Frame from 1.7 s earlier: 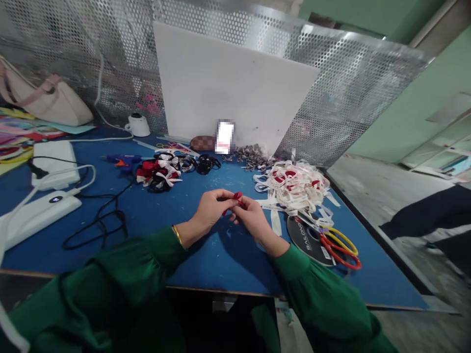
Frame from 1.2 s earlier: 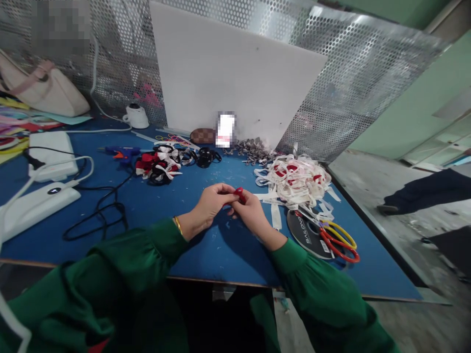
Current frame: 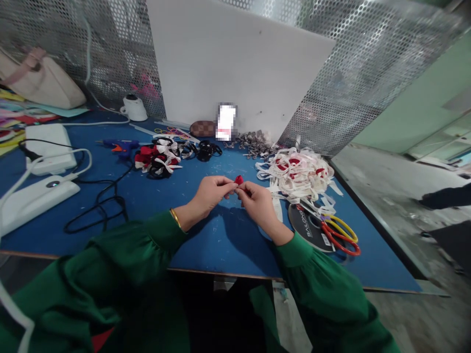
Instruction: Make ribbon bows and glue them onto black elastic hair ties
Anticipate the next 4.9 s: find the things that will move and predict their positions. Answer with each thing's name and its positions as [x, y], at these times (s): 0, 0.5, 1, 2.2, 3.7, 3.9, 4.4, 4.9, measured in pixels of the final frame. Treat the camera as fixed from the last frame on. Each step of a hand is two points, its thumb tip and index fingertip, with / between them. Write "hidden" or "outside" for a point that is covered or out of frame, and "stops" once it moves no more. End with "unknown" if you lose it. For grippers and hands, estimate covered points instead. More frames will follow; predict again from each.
red ribbon bow: [238, 181] [233, 185] [239, 178] [239, 188] [237, 187] [231, 189] [230, 192] [239, 190]
left hand: [240, 186]/[238, 189] [231, 189]/[228, 188] [241, 179]/[236, 184] [241, 185]/[238, 188] [239, 179]/[234, 179] [238, 177]/[232, 179] [239, 180]/[232, 183] [246, 185]/[239, 186]
right hand: [237, 189]/[239, 197] [235, 196]/[231, 199] [238, 188]/[237, 193] [244, 182]/[244, 184] [245, 185]/[244, 188] [243, 182]/[241, 188] [234, 187]/[238, 193] [239, 184]/[243, 187]

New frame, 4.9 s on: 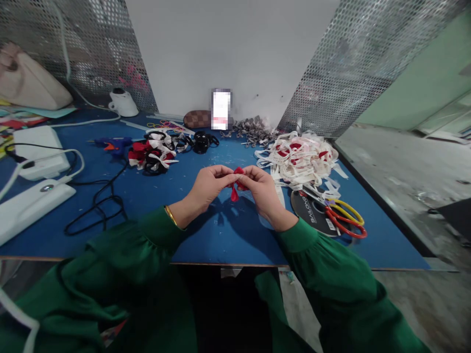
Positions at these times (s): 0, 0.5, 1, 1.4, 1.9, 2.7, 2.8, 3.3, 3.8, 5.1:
left hand: [244, 175]/[237, 176] [237, 173]/[232, 175] [243, 178]/[236, 181] [243, 188]/[237, 192] [244, 183]/[235, 188] [240, 182]/[238, 185] [241, 182]/[240, 184] [237, 174]/[239, 182] [232, 178]/[237, 182] [232, 176]/[236, 180]

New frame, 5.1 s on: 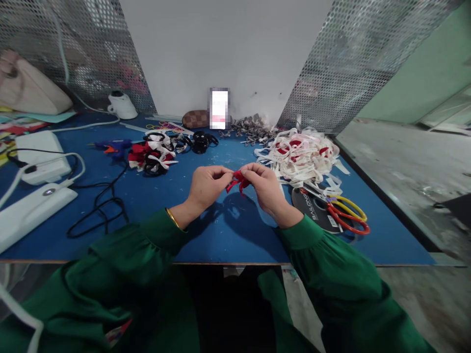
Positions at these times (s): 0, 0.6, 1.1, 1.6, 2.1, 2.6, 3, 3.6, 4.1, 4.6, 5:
left hand: [231, 175]/[235, 179] [231, 177]/[235, 178] [230, 175]/[233, 177] [233, 173]/[234, 175] [231, 175]/[232, 178] [245, 176]/[239, 180] [241, 175]/[236, 178] [245, 179]/[237, 185] stops
right hand: [242, 173]/[243, 177] [240, 173]/[242, 178] [245, 170]/[246, 173] [240, 175]/[241, 179] [247, 174]/[244, 179] [244, 173]/[244, 176] [245, 170]/[243, 162] [247, 174]/[241, 173] [243, 171]/[241, 172] [243, 173]/[238, 176] [247, 173]/[242, 174]

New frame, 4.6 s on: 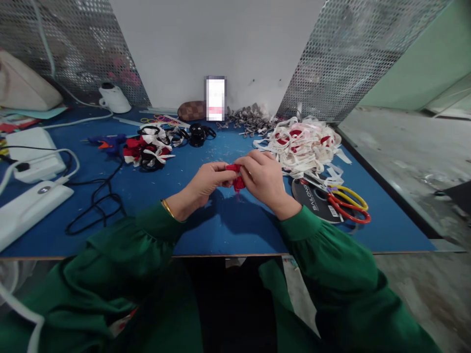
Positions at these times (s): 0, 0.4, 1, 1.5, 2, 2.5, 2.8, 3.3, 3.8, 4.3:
red ribbon bow: [236, 176] [238, 172] [237, 169] [236, 168] [234, 164] [234, 167] [230, 167] [234, 164] [232, 175] [231, 171]
left hand: [241, 175]/[234, 178] [243, 175]/[238, 176] [241, 171]/[236, 173] [240, 170]/[236, 170] [234, 163]/[231, 165] [236, 166]/[232, 170] [234, 161]/[230, 165] [236, 161]/[232, 166] [245, 177]/[235, 181] [236, 162]/[233, 167]
right hand: [241, 165]/[235, 168] [245, 165]/[239, 166] [246, 154]/[240, 158] [248, 147]/[240, 158] [239, 161]/[242, 163] [236, 165]/[244, 170] [231, 170]/[236, 168] [243, 159]/[246, 165] [241, 162]/[242, 171] [236, 165]/[241, 171]

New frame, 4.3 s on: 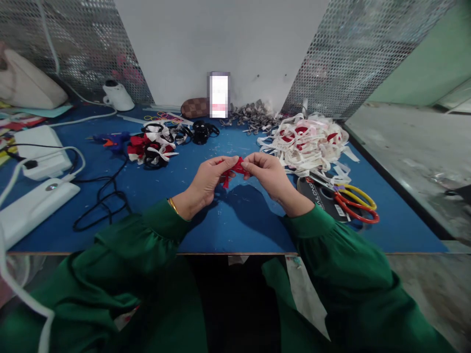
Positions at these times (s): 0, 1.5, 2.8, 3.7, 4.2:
left hand: [241, 159]/[238, 165] [238, 156]/[234, 161] [243, 166]/[238, 170] [238, 156]/[236, 166] [246, 171]/[238, 168]
right hand: [241, 163]/[245, 169] [239, 166]/[243, 173] [243, 160]/[246, 169] [248, 156]/[250, 163] [241, 163]/[242, 168]

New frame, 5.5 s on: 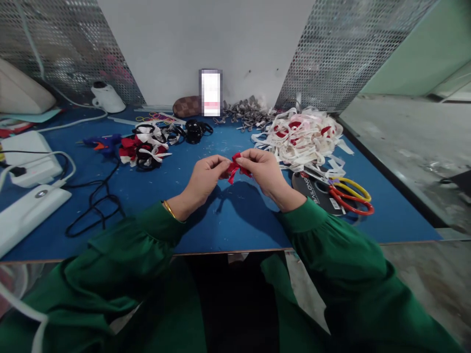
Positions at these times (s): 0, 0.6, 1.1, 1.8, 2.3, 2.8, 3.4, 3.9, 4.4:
red ribbon bow: [233, 167] [229, 163] [229, 171] [225, 162] [224, 162] [230, 164] [222, 161] stops
left hand: [235, 159]/[233, 167] [230, 152]/[226, 158] [241, 174]/[235, 176] [232, 159]/[229, 162] [230, 159]/[223, 165] [237, 163]/[233, 168] [230, 160]/[224, 168] stops
right hand: [236, 159]/[240, 164] [236, 158]/[240, 163] [237, 162]/[240, 168] [229, 165]/[236, 170] [228, 170]/[233, 174] [222, 174]/[230, 168] [227, 172]/[228, 175] [234, 172]/[232, 175] [228, 171]/[229, 176]

